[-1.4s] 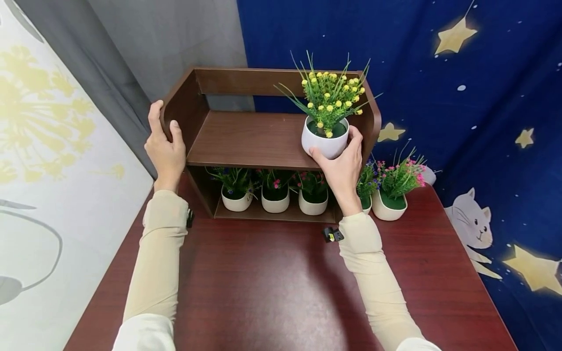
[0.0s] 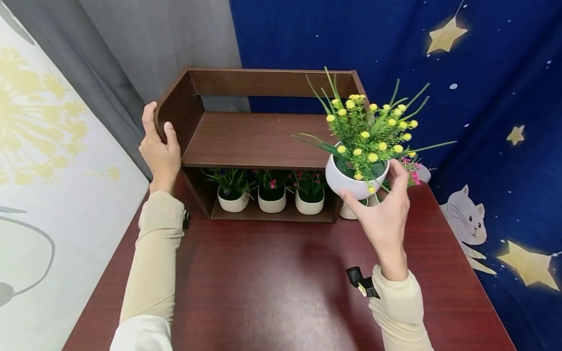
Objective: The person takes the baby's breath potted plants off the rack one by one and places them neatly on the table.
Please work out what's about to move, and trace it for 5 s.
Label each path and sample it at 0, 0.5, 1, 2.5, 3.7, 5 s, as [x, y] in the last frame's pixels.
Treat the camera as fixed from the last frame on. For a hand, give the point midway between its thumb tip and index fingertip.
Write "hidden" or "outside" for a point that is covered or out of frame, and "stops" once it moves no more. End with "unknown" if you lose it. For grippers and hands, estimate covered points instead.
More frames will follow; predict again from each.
yellow flower plant in round white pot: [363, 156] [408, 174] [426, 188] [446, 206] [437, 198] [429, 193]
right hand: [360, 175] [403, 193] [423, 206] [439, 220] [432, 210] [427, 205]

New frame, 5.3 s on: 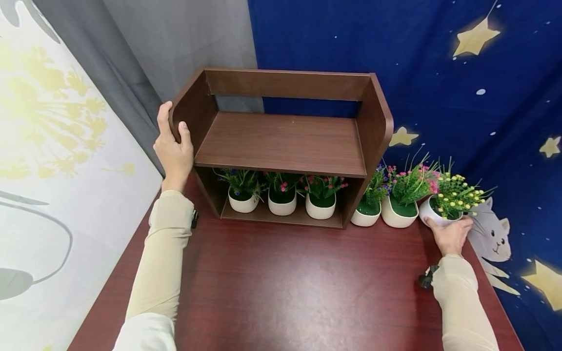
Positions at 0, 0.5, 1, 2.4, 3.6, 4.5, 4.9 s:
right hand: [444, 217] [443, 220] [445, 236] [337, 248] [320, 211] [318, 208] [317, 213]

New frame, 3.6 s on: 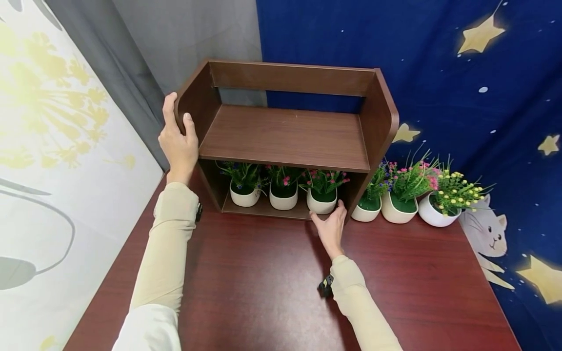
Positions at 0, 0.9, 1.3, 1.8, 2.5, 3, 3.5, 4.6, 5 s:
pink flower plant in cream pot: [323, 191] [323, 192] [321, 196] [320, 207] [339, 229] [373, 241] [379, 241] stops
right hand: [321, 206] [319, 202] [318, 208] [318, 220] [337, 245] [370, 258] [375, 258] [380, 258] [386, 272]

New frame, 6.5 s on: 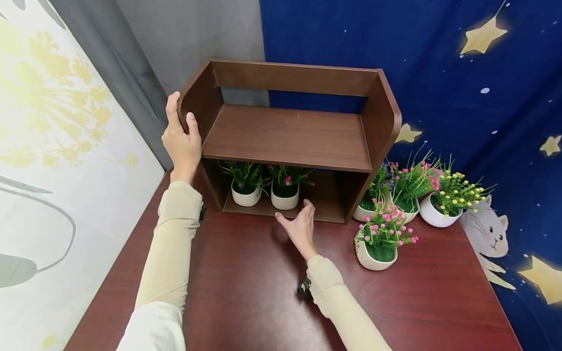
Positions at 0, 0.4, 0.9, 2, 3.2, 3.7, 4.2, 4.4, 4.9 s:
pink flower plant in cream pot: [285, 188] [285, 187] [286, 186] [290, 193] [326, 257] [371, 279] [415, 292] [435, 291] [443, 271]
right hand: [286, 207] [283, 199] [281, 197] [286, 204] [323, 273] [360, 295] [405, 306] [423, 305] [433, 288]

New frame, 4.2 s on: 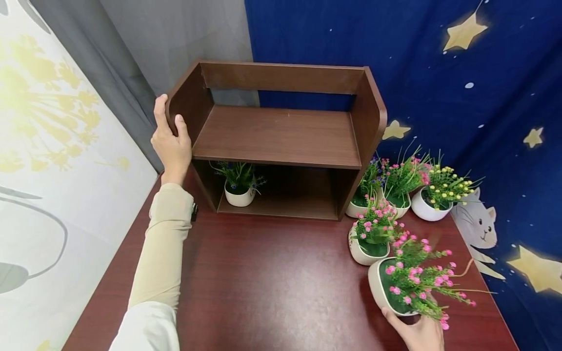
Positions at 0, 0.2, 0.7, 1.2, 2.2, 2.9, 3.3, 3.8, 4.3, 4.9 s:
pink flower plant in cream pot: [406, 285] [425, 283] [433, 263] [423, 245] [421, 243] stops
right hand: [397, 299] [415, 298] [425, 281] [419, 261] [418, 257] [434, 276] [402, 294] [327, 269] [277, 232] [246, 209]

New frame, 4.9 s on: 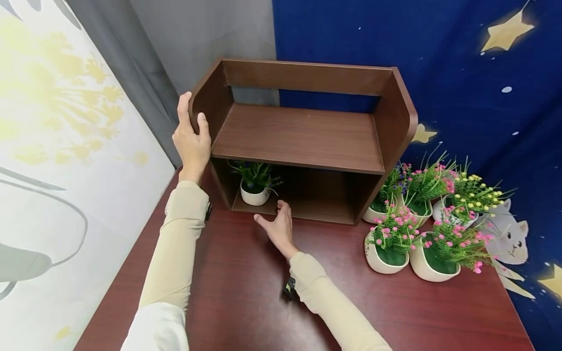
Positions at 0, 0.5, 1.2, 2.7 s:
right hand: [262, 209] [258, 196] [249, 192] [248, 201]

